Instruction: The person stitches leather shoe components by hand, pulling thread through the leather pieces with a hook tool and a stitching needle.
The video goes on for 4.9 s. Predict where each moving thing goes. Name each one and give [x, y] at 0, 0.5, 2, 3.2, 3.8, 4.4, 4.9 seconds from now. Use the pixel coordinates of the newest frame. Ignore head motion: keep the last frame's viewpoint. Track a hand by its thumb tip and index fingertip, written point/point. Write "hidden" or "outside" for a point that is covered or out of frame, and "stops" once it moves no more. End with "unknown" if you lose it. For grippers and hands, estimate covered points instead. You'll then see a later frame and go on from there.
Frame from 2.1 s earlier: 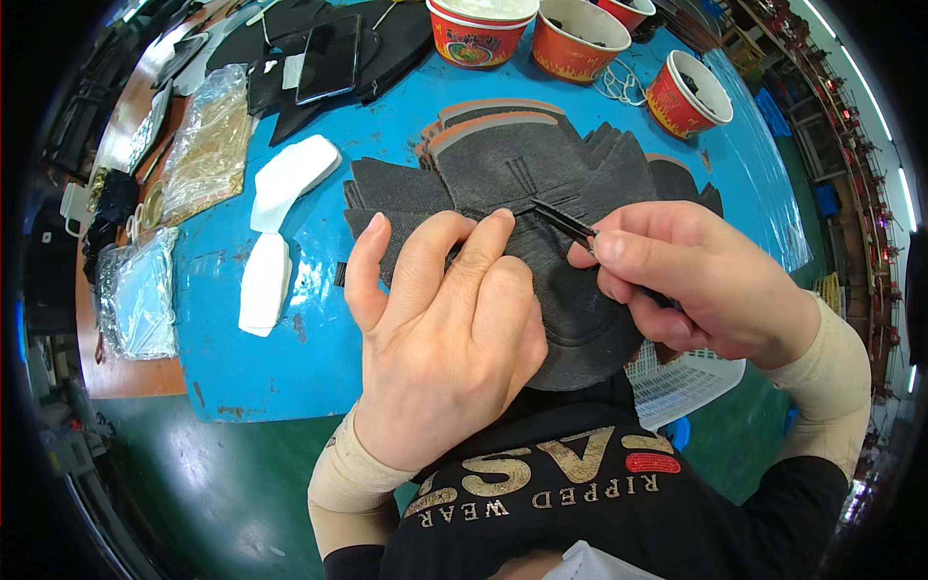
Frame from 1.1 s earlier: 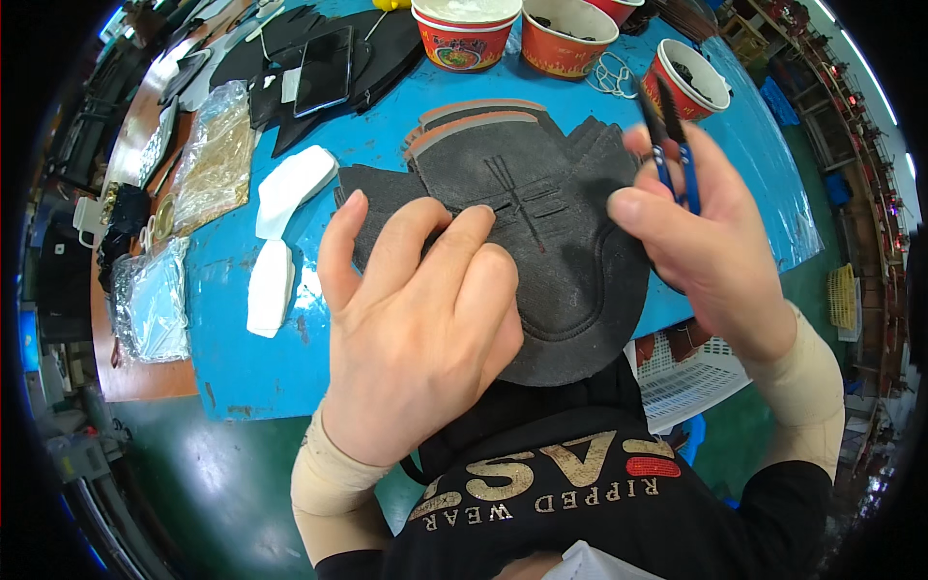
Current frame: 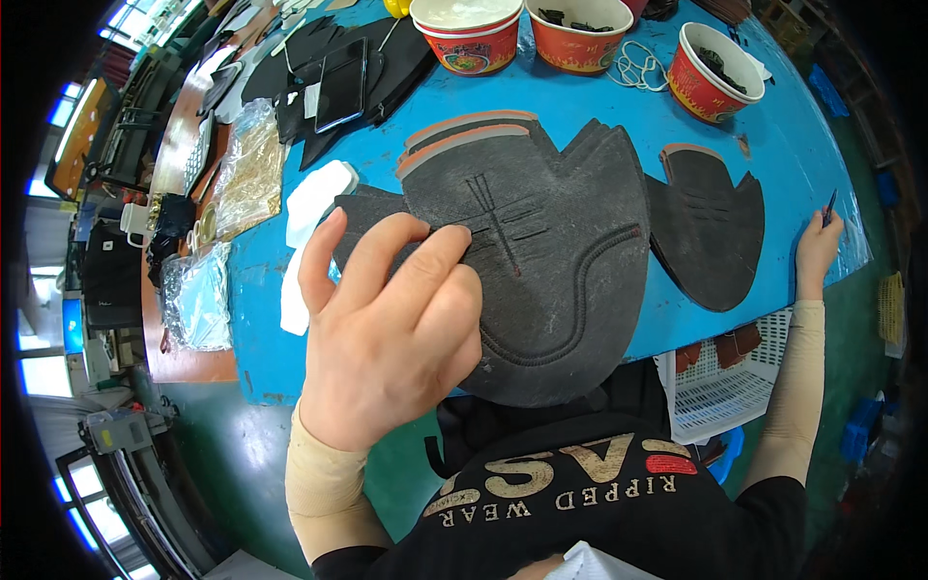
blue-handled thread snips: [829, 212] [811, 205] [719, 353] [532, 176] [784, 203] [599, 395] [677, 271]
bundle of short dark strips: hidden hidden hidden hidden [417, 418] [502, 419] [447, 400]
left hand: [445, 312]/[452, 292] [452, 305]/[476, 274] [439, 297]/[430, 277] [467, 294]/[465, 279] [449, 413]/[399, 386] [532, 433]/[515, 402] [476, 395]/[450, 382]
right hand: [814, 206]/[824, 201] [805, 202]/[811, 196] [710, 353]/[717, 343] [502, 205]/[518, 164] [742, 198]/[735, 171] [528, 413]/[541, 377] [577, 326]/[627, 276]

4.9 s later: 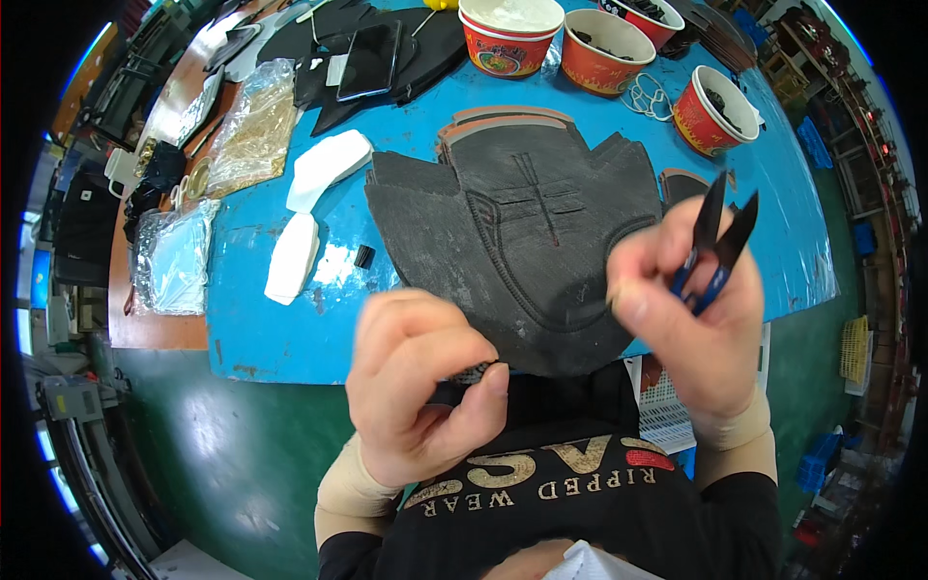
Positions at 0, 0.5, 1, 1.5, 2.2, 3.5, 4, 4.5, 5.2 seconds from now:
blue-handled thread snips: [710, 254] [611, 212] [594, 206] [591, 212] [638, 266] [599, 276] [611, 272] [581, 199] [579, 202]
left hand: [498, 371]/[483, 350] [507, 353]/[484, 344] [505, 353]/[481, 343] [506, 316]/[502, 299] [497, 311]/[500, 293] [498, 312]/[501, 295] [492, 307]/[500, 292] [492, 297]/[492, 284] [501, 293]/[498, 281]
right hand: [619, 298]/[668, 255] [560, 220]/[581, 195] [554, 216]/[566, 187] [553, 217]/[568, 187] [643, 235]/[593, 263] [580, 251]/[564, 288] [587, 267]/[571, 288] [558, 231]/[563, 186] [565, 225]/[566, 181]

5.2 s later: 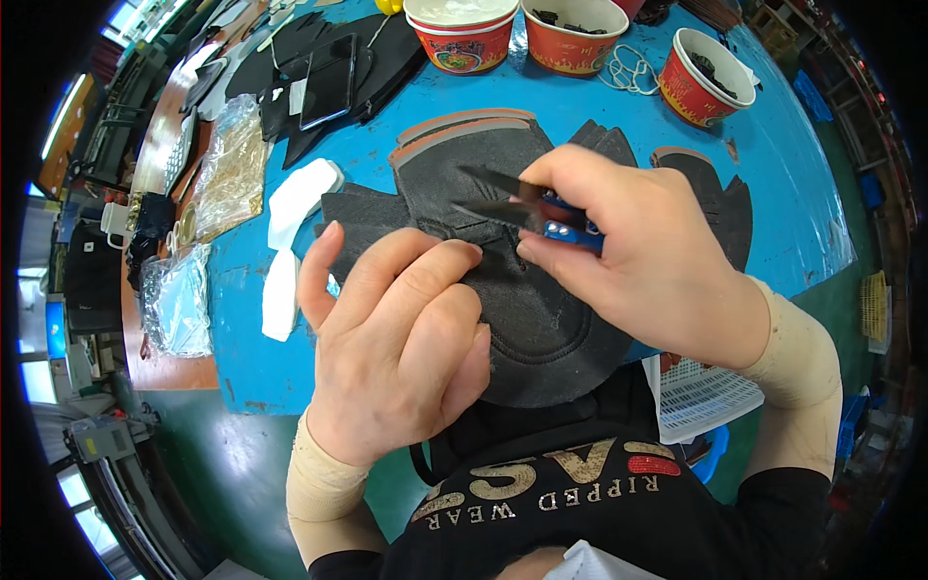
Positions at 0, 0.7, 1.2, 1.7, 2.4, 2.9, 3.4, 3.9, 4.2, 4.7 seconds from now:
blue-handled thread snips: [544, 216] [543, 204] [787, 200] [788, 291] [784, 331] [796, 229] [790, 224] [793, 240] [794, 252] [794, 252]
bundle of short dark strips: hidden hidden hidden hidden [392, 377] [344, 365] [340, 246] [325, 260] stops
small bundle of black strips: hidden hidden hidden hidden [346, 284] [346, 284] [346, 284] [380, 346] [478, 418] [504, 428]
left hand: [470, 324]/[462, 316] [471, 325]/[470, 313] [462, 335]/[458, 320] [445, 328]/[445, 314] [432, 381]/[411, 358] [328, 378]/[324, 331] [341, 255]/[336, 222] [374, 346]/[371, 325] [457, 426]/[448, 399] [560, 453]/[550, 453]
right hand: [533, 242]/[525, 195] [533, 232]/[541, 181] [737, 240]/[736, 195] [817, 352]/[817, 366] [778, 327]/[781, 323] [792, 234]/[803, 221] [789, 230]/[793, 225] [775, 246]/[786, 230] [527, 423]/[531, 411] [563, 431]/[581, 385]

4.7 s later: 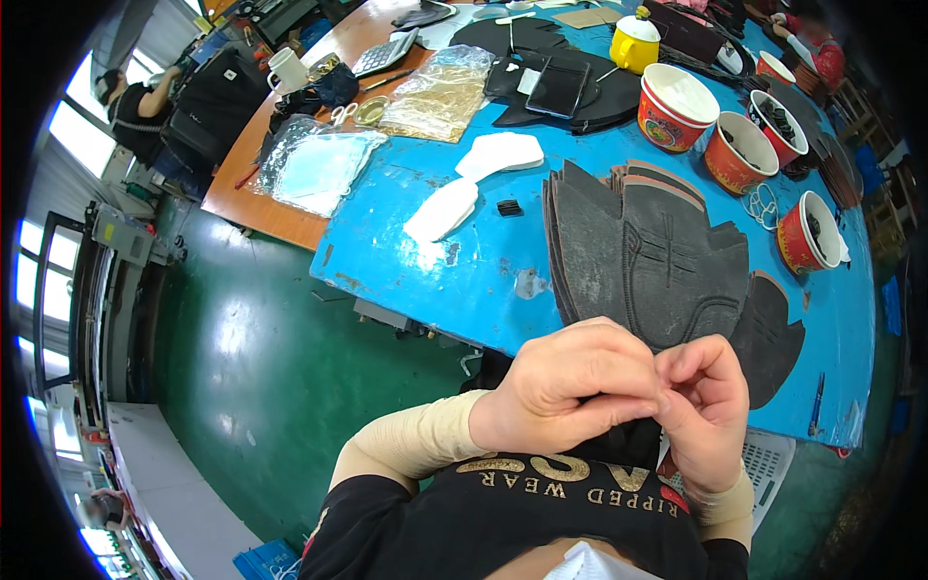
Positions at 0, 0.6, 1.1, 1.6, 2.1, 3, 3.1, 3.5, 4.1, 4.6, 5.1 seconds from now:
small bundle of black strips: [632, 361] [646, 382] [657, 389] [649, 379] [648, 382] hidden hidden hidden hidden [635, 401] hidden
left hand: [645, 411]/[656, 391] [632, 403]/[650, 376] [632, 415]/[648, 383] [635, 405]/[643, 371] [634, 413]/[646, 382] [619, 332]/[661, 300] [632, 327]/[669, 297] [633, 329]/[666, 298] [628, 330]/[662, 303] [620, 436]/[634, 413] [603, 391]/[618, 371]
right hand: [650, 398]/[679, 365] [631, 390]/[653, 366] [649, 406]/[665, 387] [643, 401]/[659, 375] [649, 395]/[668, 377] [697, 321]/[703, 296] [696, 326]/[702, 295] [703, 339]/[707, 297] [733, 354]/[743, 324] [626, 413]/[649, 389] [682, 377]/[702, 361]

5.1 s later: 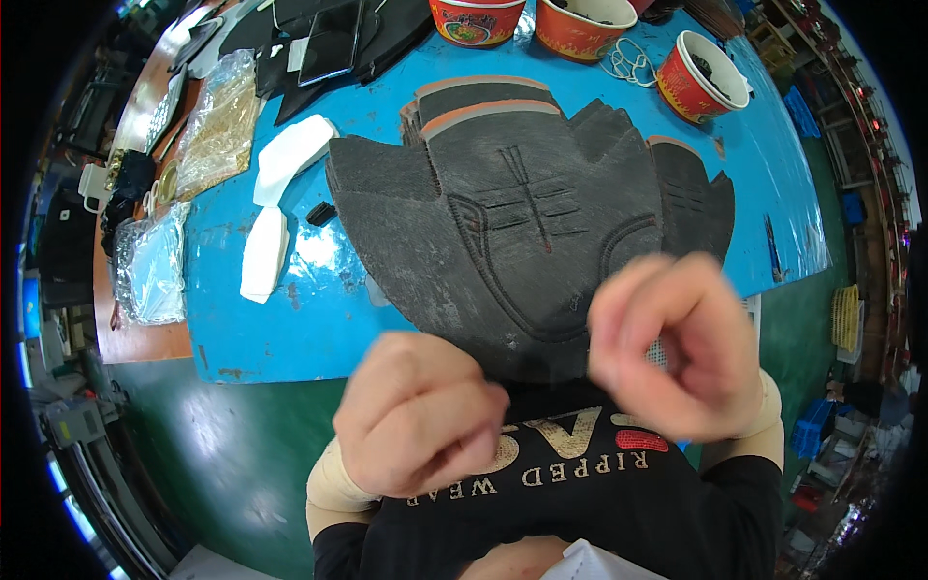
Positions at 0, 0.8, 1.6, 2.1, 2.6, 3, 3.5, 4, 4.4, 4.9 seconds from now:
blue-handled thread snips: [773, 248] [773, 248] [773, 248] [773, 248] [767, 245] [799, 241] [636, 283] [632, 272] [626, 275] [666, 263]
large dark stitched leather shoe upper: [541, 231] [541, 231] [541, 231] [541, 231] [521, 221] stops
left hand: [503, 407]/[500, 402] [467, 324]/[496, 267] [475, 317]/[493, 261] [451, 307]/[483, 256] [479, 280]/[520, 227] [494, 292]/[526, 236] [500, 301]/[543, 238] [489, 308]/[546, 243] [493, 304]/[548, 240] [500, 301]/[538, 241]
right hand: [594, 363]/[613, 344] [544, 251]/[560, 247] [582, 303]/[567, 288] [765, 242]/[779, 225] [762, 249]/[771, 236] [791, 243]/[775, 221] [641, 271]/[604, 304] [639, 264]/[605, 300] [621, 288]/[600, 292] [661, 263]/[629, 265]

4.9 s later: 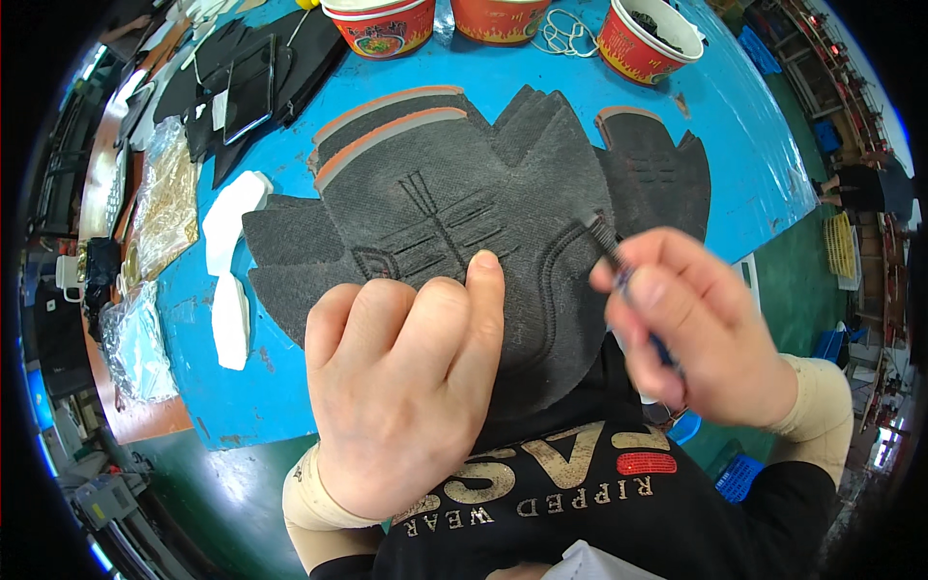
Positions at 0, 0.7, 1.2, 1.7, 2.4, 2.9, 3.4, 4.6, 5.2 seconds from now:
blue-handled thread snips: [629, 286] [470, 234] [766, 334] [703, 326] [541, 329] [535, 318] [533, 321] [512, 222] [800, 246]
large dark stitched leather shoe upper: [454, 257] [454, 257] [441, 237] [481, 260] [484, 265] stops
left hand: [457, 339]/[484, 269] [430, 318]/[463, 253] [427, 314]/[472, 239] [391, 344]/[410, 306] [401, 354]/[441, 296] [417, 365]/[450, 298] [406, 359]/[452, 298] [403, 347]/[440, 289] [406, 357]/[453, 290]
right hand: [631, 270]/[595, 273] [491, 239]/[503, 208] [693, 326]/[695, 291] [699, 319]/[703, 302] [577, 333]/[548, 327] [562, 327]/[549, 323] [549, 332]/[539, 323] [508, 249]/[499, 198] [769, 246]/[772, 238]

